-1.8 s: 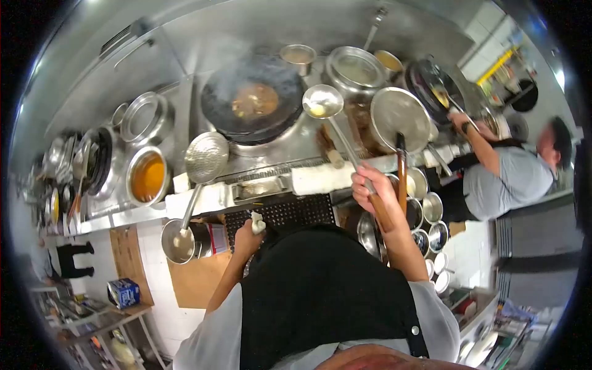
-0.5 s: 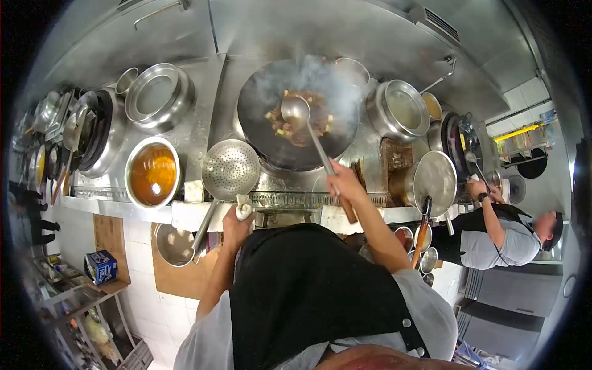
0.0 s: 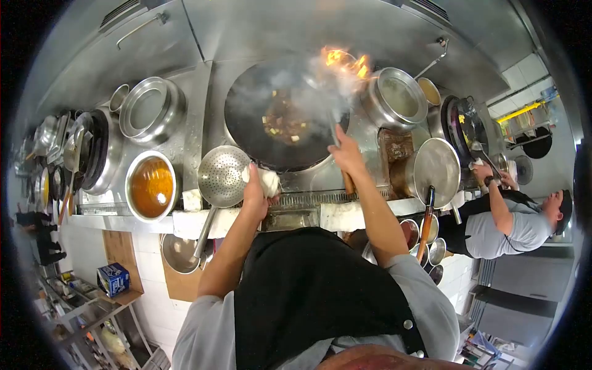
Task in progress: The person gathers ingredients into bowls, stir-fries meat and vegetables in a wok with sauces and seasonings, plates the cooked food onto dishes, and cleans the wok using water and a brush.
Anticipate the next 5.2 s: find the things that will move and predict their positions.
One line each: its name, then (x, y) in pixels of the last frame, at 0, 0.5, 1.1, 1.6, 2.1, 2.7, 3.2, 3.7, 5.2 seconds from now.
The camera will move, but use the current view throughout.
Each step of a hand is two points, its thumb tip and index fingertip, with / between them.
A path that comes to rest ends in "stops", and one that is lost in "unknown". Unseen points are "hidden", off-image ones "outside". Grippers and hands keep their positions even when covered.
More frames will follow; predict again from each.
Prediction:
long steel ladle with wooden handle: (333, 131) (316, 173) (315, 188) (322, 185) (405, 215) (442, 270) (438, 260) (443, 256) (336, 152)
white hand cloth: (265, 180) (267, 174) (259, 183) (261, 178) (267, 183) (387, 243) (424, 217) (419, 216) (265, 173)
left hand: (255, 162)/(270, 171) (270, 164)/(273, 163) (263, 175)/(265, 175) (263, 167)/(263, 168) (261, 169)/(265, 169) (397, 244)/(395, 234) (424, 222)/(424, 214) (419, 222)/(419, 211) (257, 156)/(268, 166)
right hand: (331, 145)/(338, 122) (330, 208)/(328, 179) (327, 220)/(329, 191) (328, 223)/(338, 203) (394, 246)/(394, 225) (431, 286)/(442, 274) (431, 281)/(439, 267) (440, 275)/(441, 264) (335, 178)/(341, 151)

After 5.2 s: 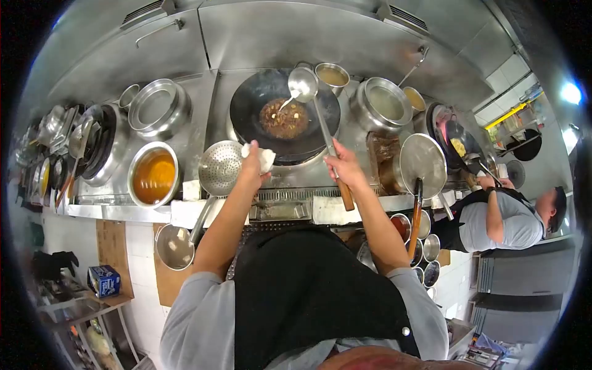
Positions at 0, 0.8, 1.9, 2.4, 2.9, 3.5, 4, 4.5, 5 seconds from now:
black wok: (285, 115) (285, 112) (277, 129) (280, 114) (282, 96) (282, 96) (289, 109) (283, 121) (284, 119)
long steel ladle with wooden handle: (325, 132) (307, 137) (312, 161) (316, 143) (311, 148) (311, 148) (316, 153) (315, 146) (322, 161)
white hand cloth: (262, 156) (264, 156) (249, 195) (258, 185) (244, 211) (240, 208) (261, 162) (259, 178) (261, 171)
left hand: (256, 140)/(265, 151) (267, 148)/(266, 148) (252, 186)/(252, 185) (261, 176)/(259, 173) (246, 203)/(244, 199) (241, 200)/(239, 196) (252, 143)/(265, 152) (261, 173)/(262, 170) (263, 165)/(265, 165)
right hand: (325, 156)/(329, 136) (314, 163)/(319, 141) (327, 200)/(327, 171) (331, 178)/(330, 151) (314, 122)/(301, 112) (373, 87)/(323, 85) (326, 179)/(327, 157) (326, 175)/(329, 155) (336, 191)/(334, 169)

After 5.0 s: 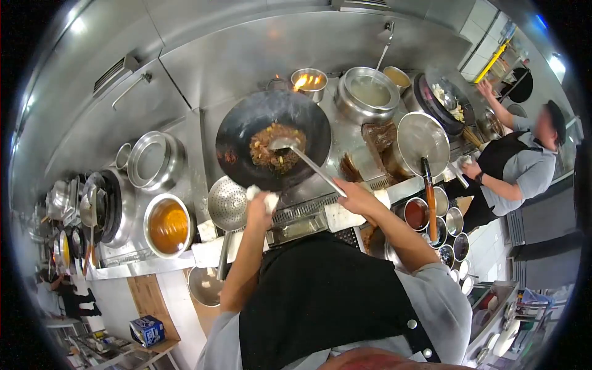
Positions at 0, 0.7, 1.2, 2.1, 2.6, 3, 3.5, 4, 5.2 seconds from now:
black wok: (273, 141) (271, 171) (270, 162) (283, 204) (277, 197) stops
long steel ladle with wooden handle: (320, 172) (335, 159) (341, 167) (476, 217) (452, 233) (454, 228) (451, 227) (452, 222) (471, 233)
white hand cloth: (265, 198) (270, 232) (262, 217) (300, 283) (413, 201) (435, 187) (428, 188) (430, 191) (321, 306)
left hand: (265, 191)/(268, 191) (266, 212)/(267, 210) (263, 210)/(265, 211) (298, 271)/(298, 270) (418, 208)/(411, 200) (437, 190)/(432, 183) (432, 191)/(425, 189) (432, 195)/(426, 192) (326, 298)/(322, 295)
right hand: (341, 199)/(334, 177) (338, 201)/(341, 180) (343, 211)/(346, 189) (465, 246)/(468, 232) (453, 249)/(452, 242) (456, 243)/(457, 236) (453, 240)/(455, 234) (455, 234)/(454, 228) (478, 259)/(473, 245)

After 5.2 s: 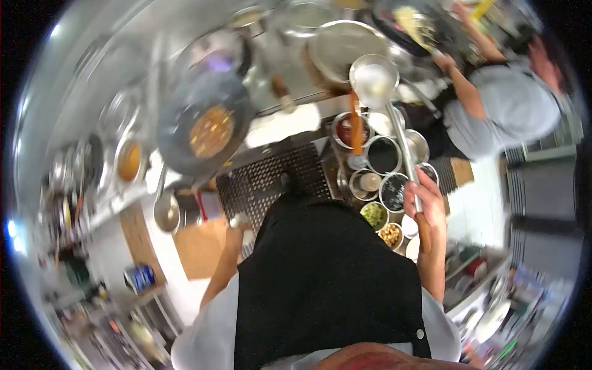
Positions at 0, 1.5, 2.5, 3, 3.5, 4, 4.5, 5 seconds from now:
black wok: (204, 124) (198, 67) (190, 95) (185, 94) (185, 82) (189, 72) (180, 78) (177, 100)
long steel ladle with wooden handle: (401, 143) (203, 91) (194, 88) (207, 67) (212, 57) (203, 70) (205, 67) (163, 126)
white hand cloth: (243, 228) (184, 110) (168, 141) (165, 134) (166, 117) (175, 112) (162, 121) (152, 147)
left hand: (248, 219)/(247, 217) (182, 103)/(184, 103) (169, 134)/(171, 133) (165, 128)/(167, 128) (165, 112)/(168, 112) (176, 109)/(177, 108) (161, 115)/(164, 116) (153, 138)/(153, 140)
right hand: (411, 181)/(407, 162) (210, 106)/(212, 87) (210, 112)/(208, 87) (207, 98)/(216, 75) (209, 92)/(221, 70) (203, 98)/(210, 80) (205, 88)/(214, 71) (171, 126)/(171, 128)

